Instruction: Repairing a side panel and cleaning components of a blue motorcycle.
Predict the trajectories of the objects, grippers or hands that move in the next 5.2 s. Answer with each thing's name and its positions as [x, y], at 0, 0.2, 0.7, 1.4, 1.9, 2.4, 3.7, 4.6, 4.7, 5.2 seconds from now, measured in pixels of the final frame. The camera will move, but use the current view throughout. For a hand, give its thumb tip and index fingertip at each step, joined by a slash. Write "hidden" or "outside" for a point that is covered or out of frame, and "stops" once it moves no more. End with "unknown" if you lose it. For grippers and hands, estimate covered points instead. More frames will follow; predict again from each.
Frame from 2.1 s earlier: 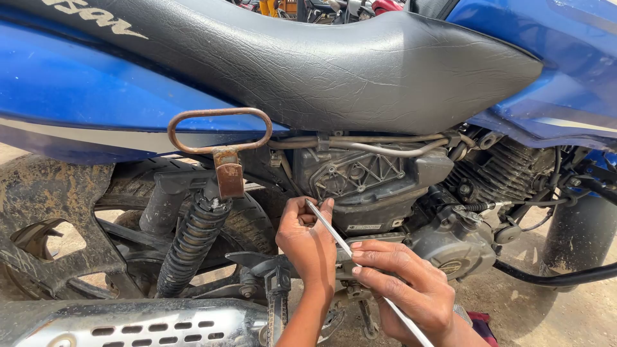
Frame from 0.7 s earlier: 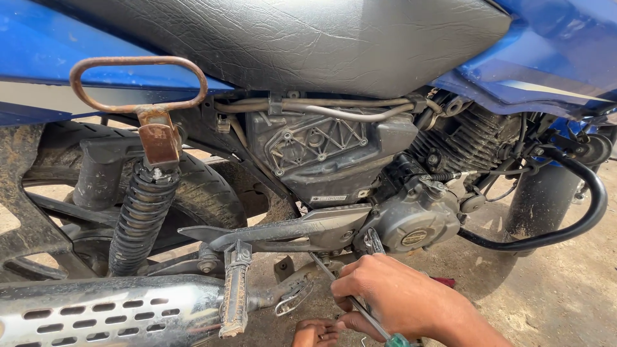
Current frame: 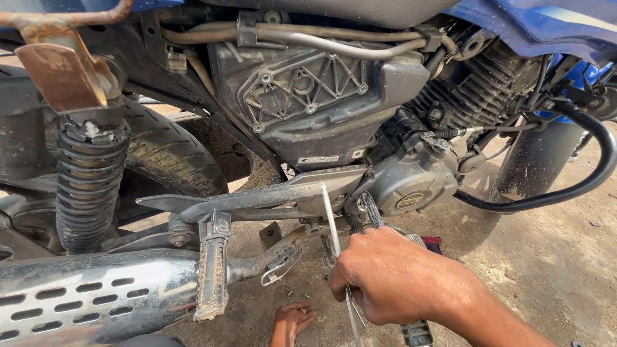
green-handled screwdriver: [342, 270] [335, 267] [318, 258] stops
black plastic air filter cover: [303, 87] [303, 87] [303, 87] [303, 87] [303, 87] [346, 60] [358, 67] [348, 131] [347, 128] [343, 125]
left hand: [304, 312]/[308, 306] [306, 305]/[315, 302] [304, 314]/[307, 305] [309, 260]/[313, 255] [283, 110]/[267, 85] [289, 115]/[270, 76] [307, 140]/[295, 71] [281, 178]/[285, 165] [279, 172]/[281, 162] [275, 160]/[281, 161]
right hand: [364, 294]/[349, 299] [363, 290]/[366, 292] [340, 289]/[344, 290] [336, 227]/[330, 210] [377, 98]/[407, 56] [374, 79]/[400, 71] [390, 85]/[402, 42] [391, 149]/[405, 140] [393, 152]/[407, 140] [390, 149]/[408, 152]

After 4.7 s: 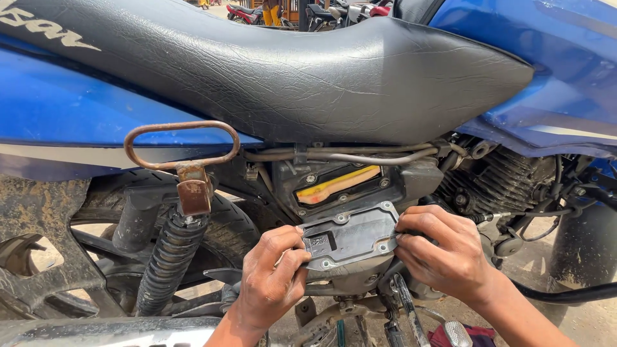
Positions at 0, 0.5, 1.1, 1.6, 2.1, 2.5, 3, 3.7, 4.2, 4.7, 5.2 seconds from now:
black plastic air filter cover: [348, 237] [344, 234] [341, 241] [335, 240] [304, 263] [310, 272] [335, 283] outside outside outside outside
red and navy cloth rag: [470, 336] [470, 336] [470, 336] [470, 336] [470, 336] [470, 336] [470, 336] [470, 336] [470, 336] [500, 340] outside
left hand: [303, 259]/[303, 254] [300, 250]/[304, 253] [309, 243]/[295, 229] [298, 238]/[296, 197] [245, 229]/[277, 191] [265, 232]/[308, 199] [312, 242]/[349, 219] outside outside outside outside
right hand: [395, 246]/[404, 239] [393, 243]/[406, 248] [389, 262]/[410, 266] [381, 268]/[394, 263] [367, 278]/[364, 249] [385, 254]/[377, 239] [467, 312]/[497, 317] outside outside outside outside

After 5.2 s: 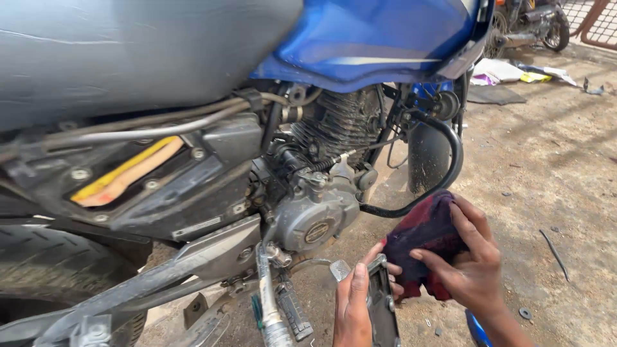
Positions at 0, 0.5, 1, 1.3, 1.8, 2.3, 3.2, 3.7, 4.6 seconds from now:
black plastic air filter cover: [382, 304] [249, 303] [179, 295] [173, 274] [179, 281] [185, 279] [184, 260] [174, 270] [183, 280]
red and navy cloth rag: [424, 246] outside [93, 326] [45, 341] [87, 315] [114, 319] [133, 308] [132, 322] [180, 311]
left hand: [355, 262]/[378, 246] [173, 248]/[246, 196] [108, 261]/[193, 191] [105, 260]/[192, 188] [119, 254]/[198, 191] [126, 243]/[210, 188] [116, 238]/[194, 184] [91, 236]/[180, 179] [105, 249]/[186, 189]
right hand: [416, 251]/[446, 204] [313, 238]/[300, 217] [202, 251]/[195, 237] [180, 269]/[168, 260] [212, 256]/[187, 244] [220, 263]/[201, 249] [204, 322]/[198, 301] [202, 328]/[182, 313] [244, 281]/[239, 265]

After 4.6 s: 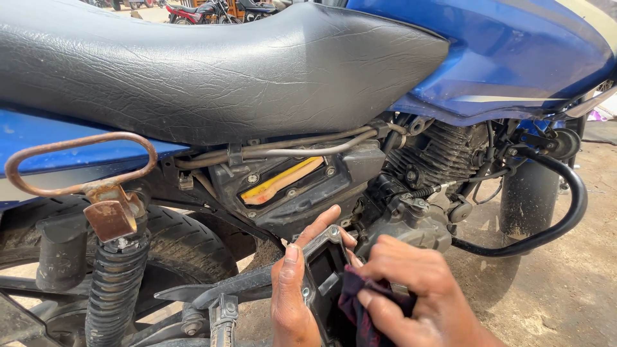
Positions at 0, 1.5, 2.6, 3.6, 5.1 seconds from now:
black plastic air filter cover: [328, 284] [340, 295] [345, 298] [349, 299] [328, 286]
red and navy cloth rag: [368, 307] [387, 284] [374, 288] [356, 275] [345, 274]
left hand: [287, 244]/[333, 212] [303, 237]/[353, 219] [321, 249]/[362, 232] [330, 254]/[372, 242] [304, 246]/[345, 228]
right hand: [369, 300]/[370, 285] [397, 258]/[412, 247] [371, 268]/[360, 249] [349, 270]/[379, 288] [354, 286]/[344, 268]

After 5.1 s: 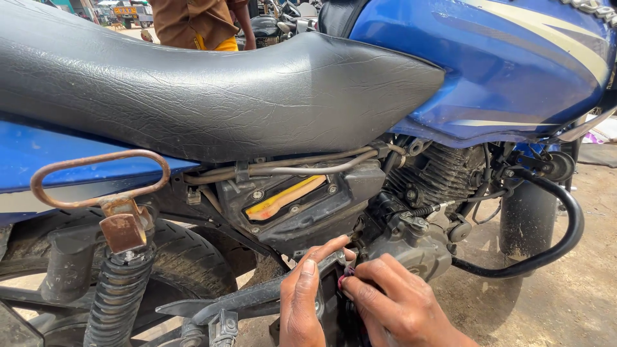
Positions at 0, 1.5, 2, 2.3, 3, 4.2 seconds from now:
black plastic air filter cover: [331, 299] [292, 284] [298, 283] [294, 286] [277, 284] [279, 290]
red and navy cloth rag: [347, 287] [337, 316] [320, 319] [317, 334] [332, 331] [339, 337]
left hand: [307, 260]/[346, 242] [248, 238]/[291, 215] [260, 244]/[295, 221] [243, 247]/[279, 223] [214, 248]/[252, 214] [221, 262]/[251, 226]
right hand: [356, 299]/[346, 281] [340, 314]/[337, 291] [309, 341]/[321, 332] outside/[309, 339] [328, 335]/[332, 324] [317, 334]/[321, 324]

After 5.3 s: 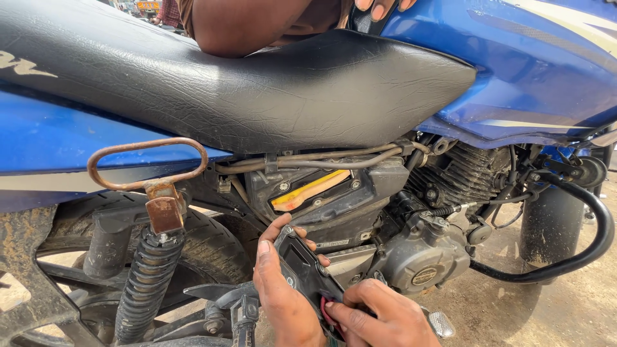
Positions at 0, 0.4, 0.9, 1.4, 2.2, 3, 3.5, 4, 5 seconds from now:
black plastic air filter cover: [305, 275] [310, 279] [313, 279] [294, 270] [322, 279] [346, 271] [338, 276] [331, 285] [331, 283]
red and navy cloth rag: [335, 313] [355, 325] [360, 331] [356, 328] [339, 284] [355, 302] [347, 305] [353, 321] [378, 301]
left hand: [261, 244]/[289, 216] [269, 246]/[296, 218] [268, 250]/[294, 220] [234, 246]/[262, 206] [288, 240]/[328, 220] [326, 257]/[363, 236] [317, 250]/[358, 234] [300, 245]/[336, 225] [298, 245]/[332, 220]
right hand: [341, 320]/[333, 308] [338, 330]/[349, 323] [344, 329]/[354, 323] [352, 328]/[359, 322] [342, 300]/[335, 276] [348, 295]/[351, 283] [348, 300]/[346, 279] [370, 325]/[354, 311] [383, 265]/[402, 267]

